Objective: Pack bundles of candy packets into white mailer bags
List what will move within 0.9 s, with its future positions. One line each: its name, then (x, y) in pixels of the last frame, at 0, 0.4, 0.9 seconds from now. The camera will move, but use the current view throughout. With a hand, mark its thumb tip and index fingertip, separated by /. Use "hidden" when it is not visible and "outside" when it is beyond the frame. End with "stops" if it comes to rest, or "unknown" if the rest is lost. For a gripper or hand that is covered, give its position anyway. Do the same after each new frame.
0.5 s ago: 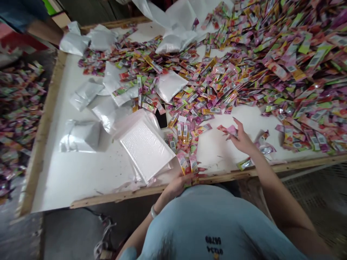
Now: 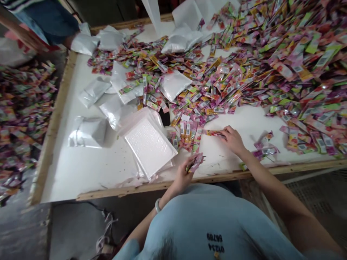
bundle of colorful candy packets: (194, 163) (180, 155) (172, 163)
left hand: (200, 166)/(198, 159) (191, 156)/(189, 159) (185, 162)/(184, 167)
right hand: (221, 136)/(219, 134) (207, 157)/(204, 159) (221, 140)/(216, 136)

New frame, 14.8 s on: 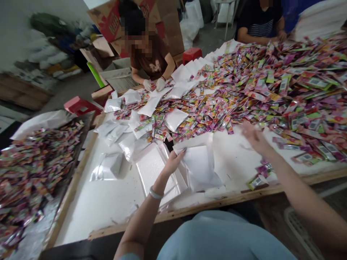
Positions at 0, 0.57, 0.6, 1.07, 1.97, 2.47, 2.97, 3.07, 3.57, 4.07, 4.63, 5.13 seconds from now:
white bubble mailer bag: (200, 168) (210, 182) (211, 182) (190, 173) (145, 136) stops
smartphone in yellow cartoon case: (169, 144) (169, 144) (169, 144) (169, 144) (169, 144) (169, 136) (181, 136) (187, 164) (199, 191) (199, 187) (196, 185) (196, 185)
bundle of colorful candy packets: hidden hidden hidden hidden hidden hidden hidden hidden hidden hidden (201, 148) (186, 154)
left hand: (186, 150)/(187, 148) (189, 164)/(200, 161) (189, 165)/(199, 161) (172, 157)/(183, 148) (208, 157)/(209, 145) (175, 141)/(167, 133) (184, 150)/(190, 137) (193, 166)/(203, 155) (206, 178)/(205, 171) (193, 192)/(201, 185) (200, 158)/(201, 145) (188, 155)/(186, 150)
right hand: (240, 131)/(238, 128) (223, 165)/(212, 162) (225, 167)/(212, 163) (216, 147)/(207, 139) (242, 152)/(237, 142) (223, 162)/(231, 145) (215, 168)/(209, 155) (216, 161)/(212, 149) (224, 164)/(221, 162) (216, 154)/(212, 152) (215, 147)/(213, 144) (212, 149)/(213, 145)

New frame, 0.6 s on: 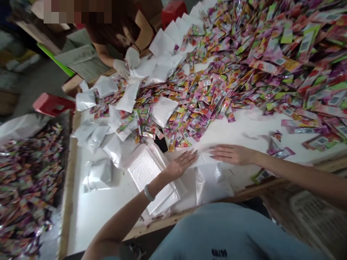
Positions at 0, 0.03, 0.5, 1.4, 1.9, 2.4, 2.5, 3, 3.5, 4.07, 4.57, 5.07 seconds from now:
white bubble mailer bag: (211, 179) (212, 179) (188, 177) (129, 139) stops
smartphone in yellow cartoon case: (161, 143) (161, 143) (161, 143) (161, 143) (159, 134) (171, 134) (183, 166) (200, 193) (200, 190) (195, 193) stops
bundle of colorful candy packets: hidden hidden hidden hidden hidden hidden hidden hidden hidden (197, 144) (182, 153) (199, 161)
left hand: (186, 164)/(198, 158) (186, 165)/(197, 159) (164, 165)/(176, 153) (207, 151)/(207, 138) (167, 138)/(156, 130) (178, 150)/(183, 133) (191, 167)/(201, 153) (207, 179)/(204, 169) (194, 193)/(202, 184) (197, 154)/(197, 140) (184, 154)/(181, 148) unknown
right hand: (224, 160)/(211, 158) (226, 162)/(212, 160) (214, 142)/(204, 133) (244, 142)/(238, 131) (224, 156)/(231, 136) (215, 163)/(208, 149) (216, 155)/(210, 142) (225, 159)/(221, 156) (215, 149)/(211, 146) (214, 142)/(211, 138) (210, 144)/(211, 139) (206, 165)/(202, 161)

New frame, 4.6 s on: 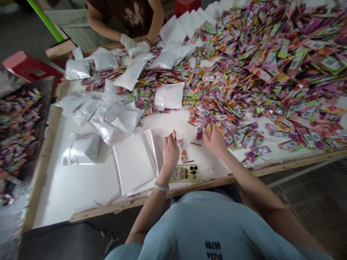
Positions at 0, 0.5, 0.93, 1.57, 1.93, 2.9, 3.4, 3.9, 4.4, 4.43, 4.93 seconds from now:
bundle of colorful candy packets: (175, 139) (190, 147) (191, 163) (198, 151) (197, 144) (193, 160) (192, 153) (196, 159) (203, 158) (204, 157) (195, 150)
right hand: (203, 134)/(204, 129) (195, 152)/(193, 148) (215, 129)/(219, 124) (217, 133)/(215, 129) (203, 152)/(201, 146) (211, 182)/(211, 183) (205, 158)/(204, 156) (248, 147)/(250, 144) (244, 138)/(238, 138) (243, 139)/(239, 139) (235, 133)/(234, 130)

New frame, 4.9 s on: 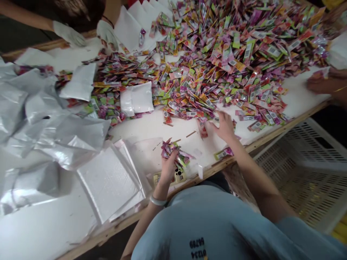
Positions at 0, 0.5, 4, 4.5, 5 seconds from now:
right hand: (211, 128)/(210, 125) (203, 137)/(201, 137) (242, 121)/(239, 115) (231, 125)/(229, 120) (189, 164)/(182, 157)

